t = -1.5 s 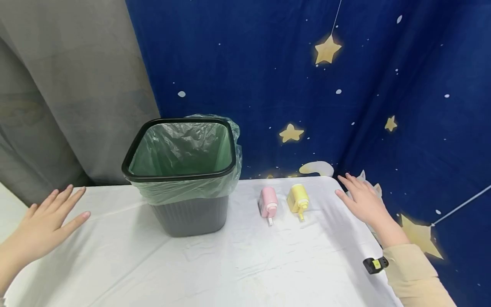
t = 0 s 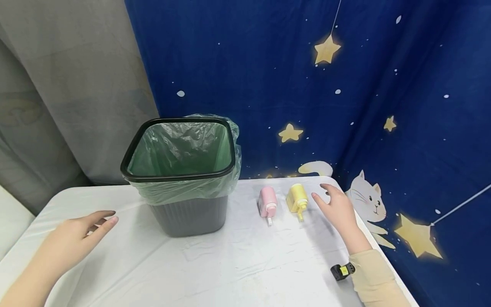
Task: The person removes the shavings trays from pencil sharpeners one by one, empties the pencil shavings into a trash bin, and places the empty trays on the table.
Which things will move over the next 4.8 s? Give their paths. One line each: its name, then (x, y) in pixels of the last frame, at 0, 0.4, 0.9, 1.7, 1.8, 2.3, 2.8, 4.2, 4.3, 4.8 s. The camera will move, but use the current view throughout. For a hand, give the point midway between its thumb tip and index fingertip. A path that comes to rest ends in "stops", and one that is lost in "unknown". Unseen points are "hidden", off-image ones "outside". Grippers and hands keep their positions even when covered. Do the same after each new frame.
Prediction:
left hand: (110, 218) (126, 221) (145, 228) (170, 231) (173, 231) (189, 228) (196, 227) (203, 228) stops
right hand: (314, 189) (307, 191) (304, 193) (297, 197) (296, 198) (295, 197) (295, 199) (295, 200) (296, 199) (297, 196)

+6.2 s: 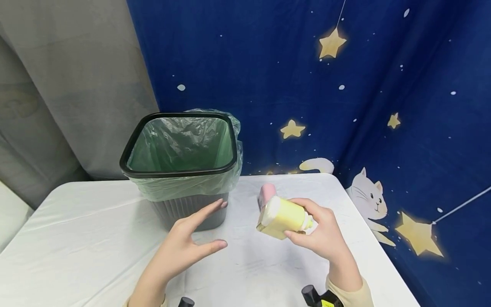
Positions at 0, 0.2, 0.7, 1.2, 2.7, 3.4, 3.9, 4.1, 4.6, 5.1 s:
yellow pencil sharpener: (285, 218) (279, 226) (272, 236) (267, 242) (265, 250) (289, 234) (289, 229) (292, 225) (303, 213) (313, 203)
translucent yellow shavings tray: (265, 226) (258, 231) (249, 241) (243, 244) (239, 252) (223, 232) (213, 225) (208, 223) (198, 219) (186, 215)
left hand: (220, 224) (223, 226) (234, 234) (240, 244) (240, 257) (209, 236) (199, 231) (194, 229) (183, 226) (171, 224)
right hand: (282, 219) (278, 227) (268, 238) (262, 243) (262, 253) (284, 236) (287, 231) (290, 227) (302, 214) (313, 203)

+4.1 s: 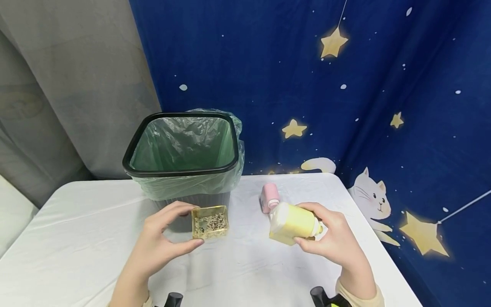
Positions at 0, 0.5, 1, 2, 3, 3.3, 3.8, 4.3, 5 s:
yellow pencil sharpener: (294, 224) (304, 213) (315, 204) (317, 202) (316, 210) (316, 214) (314, 220) (314, 222) (319, 223)
translucent yellow shavings tray: (209, 222) (200, 218) (188, 214) (168, 205) (154, 201) (148, 200) (144, 198) (143, 195) (141, 188)
left hand: (196, 228) (185, 225) (173, 223) (153, 212) (137, 207) (132, 206) (127, 202) (125, 201) (124, 194)
right hand: (292, 226) (304, 213) (315, 203) (319, 200) (318, 209) (317, 212) (315, 220) (312, 218) (311, 192)

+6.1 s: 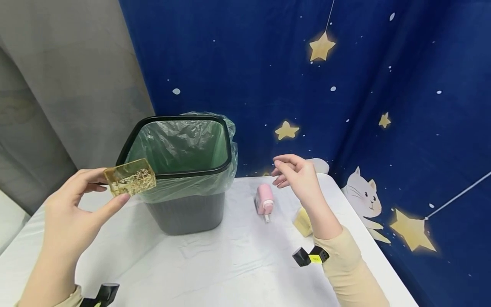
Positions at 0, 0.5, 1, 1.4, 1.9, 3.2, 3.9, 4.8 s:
translucent yellow shavings tray: (130, 178) (129, 173) (129, 169) (130, 167) (133, 163) (132, 135) (137, 130) (140, 122)
left hand: (114, 185) (112, 179) (113, 174) (114, 172) (117, 167) (117, 138) (123, 132) (127, 124)
right hand: (271, 161) (250, 155) (230, 155) (222, 155) stops

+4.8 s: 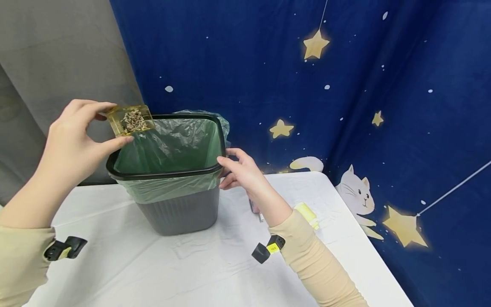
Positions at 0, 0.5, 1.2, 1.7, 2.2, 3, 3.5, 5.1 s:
translucent yellow shavings tray: (130, 120) (136, 120) (137, 121) (138, 121) (140, 121) (141, 122) (142, 124) (149, 122)
left hand: (117, 123) (122, 124) (124, 123) (125, 123) (128, 124) (129, 124) (127, 126) (131, 122)

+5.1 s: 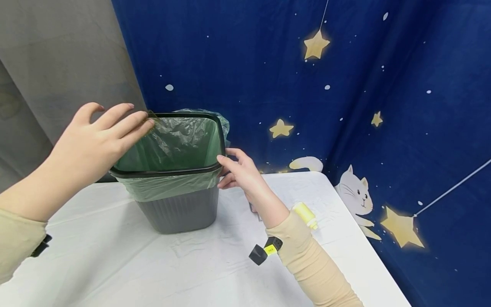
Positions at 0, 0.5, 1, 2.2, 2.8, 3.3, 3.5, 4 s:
translucent yellow shavings tray: (149, 119) (150, 117) (149, 115) (149, 118) (146, 121) (134, 126) (130, 124) (123, 117)
left hand: (131, 120) (129, 121) (127, 118) (131, 121) (122, 119) (112, 112) (111, 113) (107, 116)

